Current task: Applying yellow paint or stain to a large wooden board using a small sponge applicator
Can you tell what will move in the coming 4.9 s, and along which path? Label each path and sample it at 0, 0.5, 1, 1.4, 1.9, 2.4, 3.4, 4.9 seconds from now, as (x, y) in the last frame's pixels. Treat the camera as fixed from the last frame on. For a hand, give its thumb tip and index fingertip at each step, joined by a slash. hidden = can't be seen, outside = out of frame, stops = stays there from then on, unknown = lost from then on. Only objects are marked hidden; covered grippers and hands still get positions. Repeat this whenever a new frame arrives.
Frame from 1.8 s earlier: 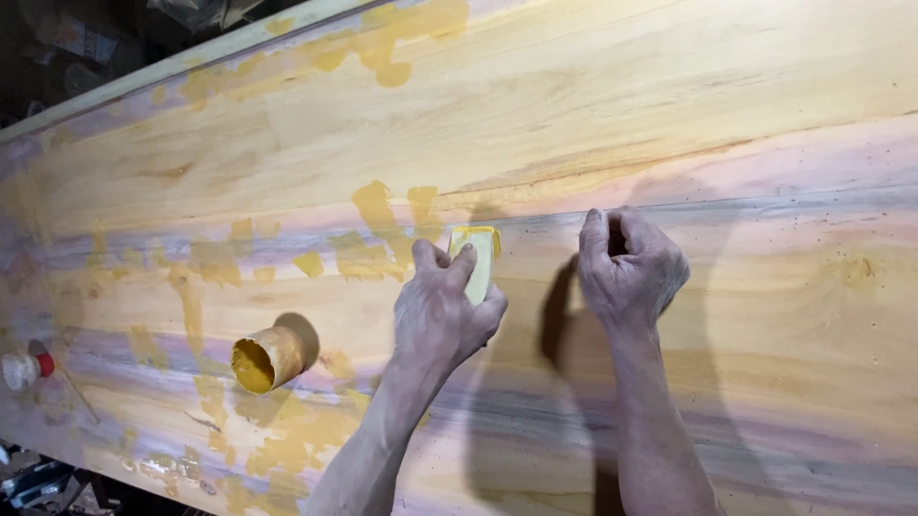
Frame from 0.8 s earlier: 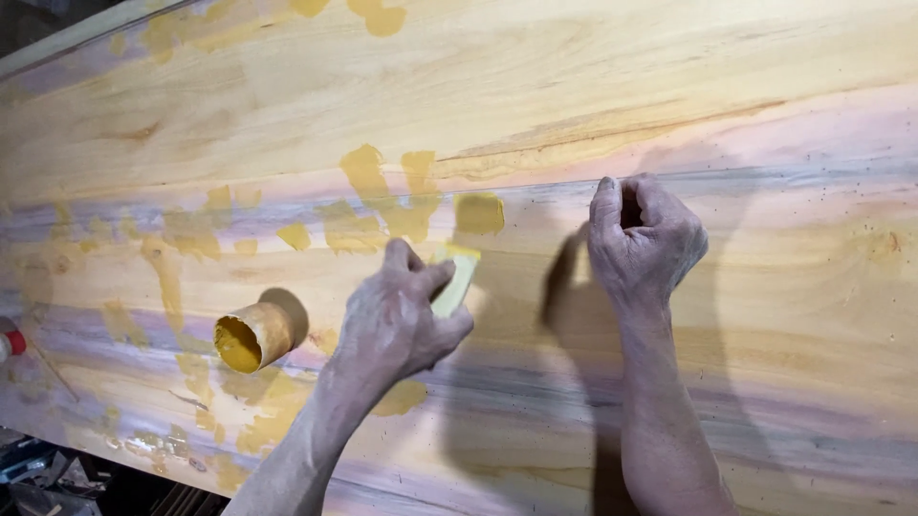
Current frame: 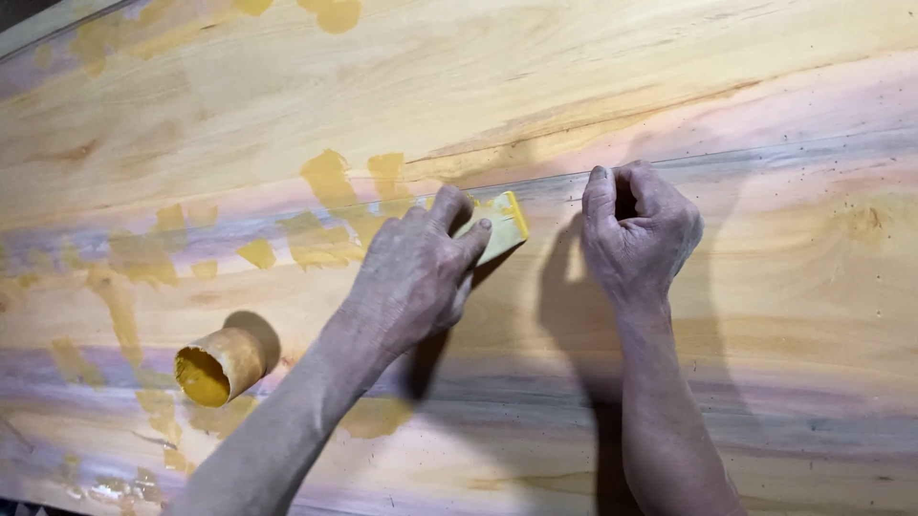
pale yellow flat applicator: (485, 234) (359, 253) (385, 230) (439, 261) (449, 228) (415, 249) (365, 255) (319, 229)
left hand: (471, 266)/(481, 232) (359, 293)/(357, 268) (398, 267)/(391, 214) (466, 285)/(436, 238) (476, 259)/(450, 214) (433, 280)/(417, 231) (381, 269)/(356, 238) (259, 213)/(278, 236)

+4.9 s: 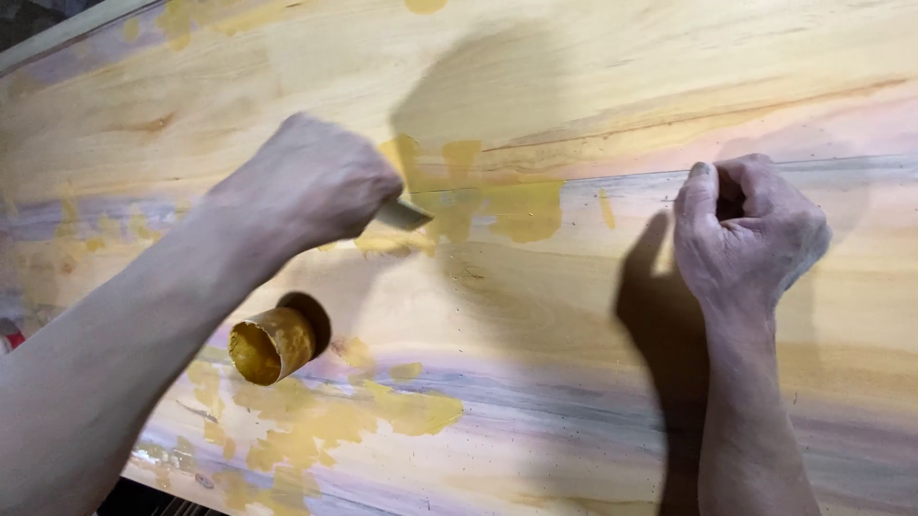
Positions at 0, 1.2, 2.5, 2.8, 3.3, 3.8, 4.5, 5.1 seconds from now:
pale yellow flat applicator: (390, 209) (404, 129) (425, 200) (412, 191) (407, 281) (417, 283) (429, 307) (436, 320)
left hand: (335, 187)/(350, 212) (404, 127)/(410, 129) (421, 200)/(417, 165) (397, 185)/(401, 169) (381, 314)/(427, 294) (400, 315)/(426, 291) (396, 340)/(411, 307) (430, 387)/(438, 321)

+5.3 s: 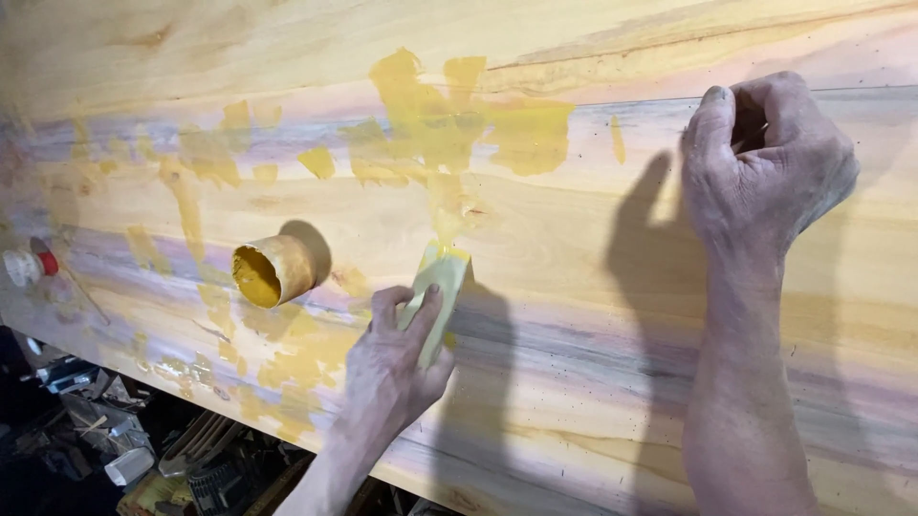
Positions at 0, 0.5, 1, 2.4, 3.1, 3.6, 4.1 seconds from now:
pale yellow flat applicator: (436, 295) (454, 286) (470, 259) (458, 246) (433, 308) (401, 325) (420, 264)
left hand: (442, 345)/(438, 287) (469, 331)/(458, 268) (490, 302)/(472, 247) (463, 290)/(460, 232) (445, 342)/(440, 291) (398, 355)/(414, 312) (390, 272)/(416, 244)

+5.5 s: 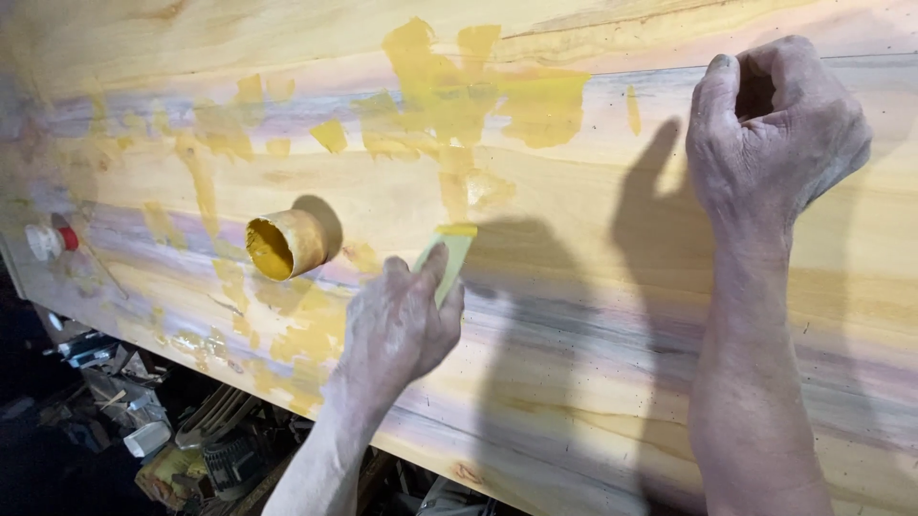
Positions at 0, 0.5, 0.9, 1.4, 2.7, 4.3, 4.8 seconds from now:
pale yellow flat applicator: (442, 267) (457, 310) (457, 305) (470, 306) (433, 214) hidden (458, 260)
left hand: (458, 287)/(440, 240) (477, 334)/(453, 286) (472, 330)/(451, 283) (500, 335)/(455, 288) (441, 241)/(432, 212) (349, 259)/(385, 239) (457, 209)/(448, 227)
right hand: (734, 65)/(730, 88) (737, 65)/(730, 93) (742, 64)/(727, 84) (756, 57)/(743, 84) (746, 63)/(735, 84) (746, 48)/(754, 121) (788, 112)/(760, 96)

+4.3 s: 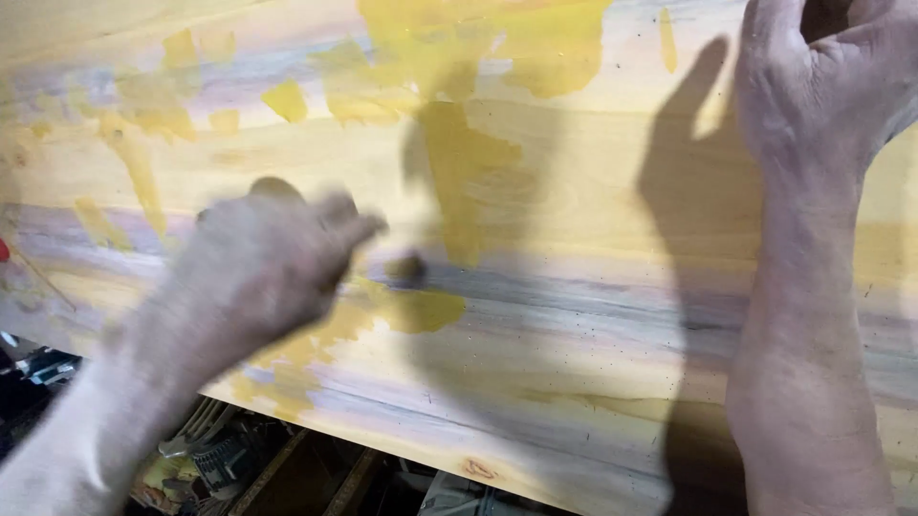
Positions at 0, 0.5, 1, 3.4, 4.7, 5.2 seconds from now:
pale yellow flat applicator: hidden (458, 242) (454, 273) (210, 329) (444, 363) (459, 326)
left hand: (332, 249)/(372, 223) (454, 182)/(444, 205) (441, 244)/(420, 242) (212, 329)/(260, 330) (456, 397)/(437, 342) (486, 358)/(447, 303)
right hand: outside/(813, 56) (832, 49)/(798, 32) outside/(802, 32) outside (836, 354)/outside (842, 356)/outside

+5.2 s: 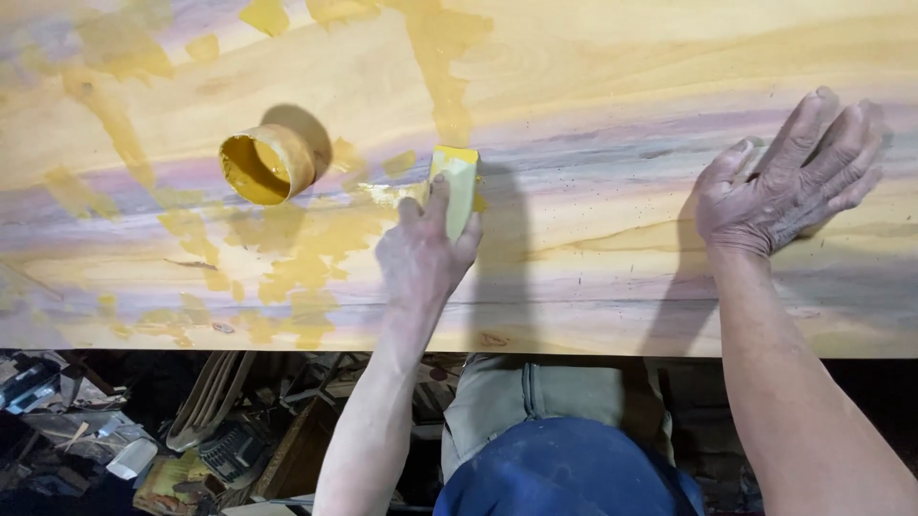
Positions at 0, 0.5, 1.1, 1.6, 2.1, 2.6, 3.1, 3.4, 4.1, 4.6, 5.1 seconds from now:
pale yellow flat applicator: (453, 192) (455, 213) (422, 191) (523, 154) (514, 149) (483, 182) (475, 264) (473, 238) (482, 282) (462, 257) (448, 269)
left hand: (481, 214)/(439, 176) (483, 227)/(438, 202) (452, 203)/(413, 179) (541, 187)/(514, 145) (526, 189)/(500, 140) (495, 216)/(470, 170) (502, 277)/(458, 245) (499, 253)/(460, 221) (510, 287)/(465, 259) (486, 270)/(454, 246) (447, 270)/(440, 249)

